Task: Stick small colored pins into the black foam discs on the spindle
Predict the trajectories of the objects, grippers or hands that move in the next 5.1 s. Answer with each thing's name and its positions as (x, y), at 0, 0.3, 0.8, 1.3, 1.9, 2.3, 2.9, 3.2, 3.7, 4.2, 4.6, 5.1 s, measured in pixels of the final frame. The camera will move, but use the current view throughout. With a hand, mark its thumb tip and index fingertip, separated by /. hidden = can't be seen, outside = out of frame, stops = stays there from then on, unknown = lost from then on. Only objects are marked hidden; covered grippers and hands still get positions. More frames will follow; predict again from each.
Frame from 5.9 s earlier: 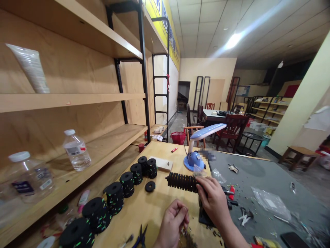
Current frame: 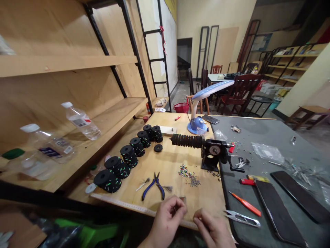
wire bundle with orange end: (183, 200) (183, 200) (183, 198) (186, 196) (147, 247) outside outside (187, 246) (188, 241) (190, 237) (186, 238) (186, 232)
left hand: (185, 205)/(184, 213) (160, 189)/(161, 189) (176, 201)/(185, 196) (189, 198)/(185, 200) outside outside (194, 242)/(185, 246) (193, 238)/(186, 243) (194, 237)/(188, 243) (196, 236)/(190, 232) (196, 235)/(193, 234) (192, 228)/(190, 231)
right hand: (195, 219)/(194, 227) (204, 213)/(203, 218) (205, 211)/(206, 222) (202, 205)/(201, 214) (208, 205)/(206, 212) (197, 223)/(197, 231) (194, 244)/outside (191, 237)/(190, 244) (191, 235)/(189, 238) (194, 230)/(194, 236) (196, 229)/(196, 234) (194, 233)/(194, 243)

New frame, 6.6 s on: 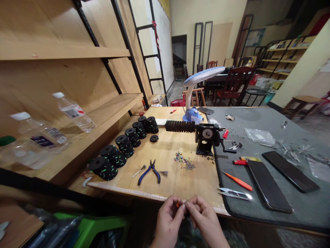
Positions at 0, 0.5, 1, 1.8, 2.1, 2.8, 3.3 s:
wire bundle with orange end: (179, 204) (181, 206) (180, 207) (178, 208) (177, 208) (166, 184) (167, 194)
left hand: (186, 204)/(184, 207) (187, 207)/(185, 210) (193, 219)/(184, 205) (186, 210)/(184, 214) (187, 205)/(186, 212) (173, 185)/(173, 185) (176, 194)/(175, 198)
right hand: (186, 200)/(188, 210) (189, 197)/(190, 205) (191, 194)/(193, 203) (189, 196)/(192, 206) (186, 199)/(188, 209) (192, 201)/(193, 210) (194, 196)/(197, 204)

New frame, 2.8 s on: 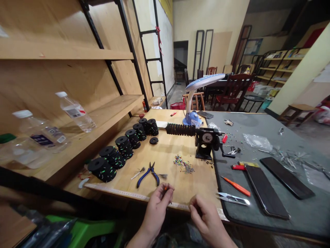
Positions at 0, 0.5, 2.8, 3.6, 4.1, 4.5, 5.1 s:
wire bundle with orange end: (166, 187) (167, 197) (160, 163) stops
wire bundle with white stem: (138, 173) (138, 173) hidden (149, 183) (170, 206) stops
left hand: (173, 188)/(173, 188) (176, 198)/(174, 202) (149, 152)/(149, 148) (152, 179)/(148, 183) (179, 195)/(171, 199) stops

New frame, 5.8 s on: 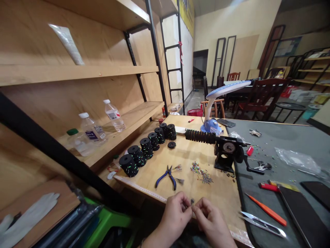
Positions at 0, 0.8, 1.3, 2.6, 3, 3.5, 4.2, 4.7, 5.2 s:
wire bundle with white stem: (191, 205) (189, 207) (192, 208) (187, 198) (183, 192) (184, 195) (190, 193) (194, 189) (197, 188)
left hand: (192, 206)/(189, 207) (189, 208)/(192, 211) (200, 209)/(193, 195) (194, 198)/(193, 203) (190, 189)/(190, 196) (193, 195)/(193, 195) (203, 194)/(200, 200) (202, 189)/(200, 196) (201, 178)/(204, 181)
right hand: (192, 205)/(196, 214) (191, 204)/(192, 208) (200, 198)/(200, 203) (197, 206)/(199, 214) (201, 210)/(203, 219) (209, 206)/(209, 215) (213, 201)/(208, 192) (209, 201)/(211, 210) (223, 199)/(224, 210)

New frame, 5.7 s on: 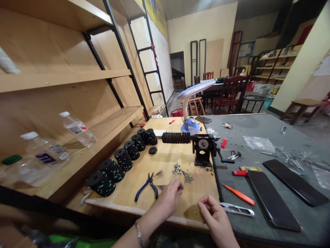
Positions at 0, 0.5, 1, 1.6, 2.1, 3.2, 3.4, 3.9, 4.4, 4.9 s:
wire bundle with white stem: (179, 189) (175, 198) (166, 207) (166, 209) (166, 209) (163, 198) (162, 193) (155, 175) (144, 167) (161, 169)
left hand: (179, 190)/(184, 191) (176, 201)/(179, 204) (175, 204)/(175, 208) (173, 204)/(174, 211) (173, 204)/(174, 210) (175, 197)/(175, 200) (174, 190)/(172, 197) (164, 170)/(162, 179) (155, 163)/(153, 174) (170, 164)/(170, 176)
right hand: (198, 201)/(200, 211) (191, 209)/(194, 219) (181, 213)/(181, 223) (174, 209)/(177, 219) (174, 208)/(177, 218) (176, 200)/(179, 209) (175, 199)/(177, 208) (182, 192)/(179, 197) (191, 178)/(183, 175) (172, 179)/(168, 172)

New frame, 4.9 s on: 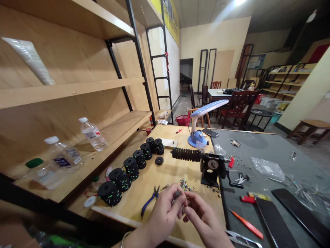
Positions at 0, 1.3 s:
wire bundle with white stem: (177, 196) (177, 206)
left hand: (187, 193)/(185, 204) (185, 204)/(185, 209)
right hand: (186, 207)/(180, 196) (191, 204)/(191, 212)

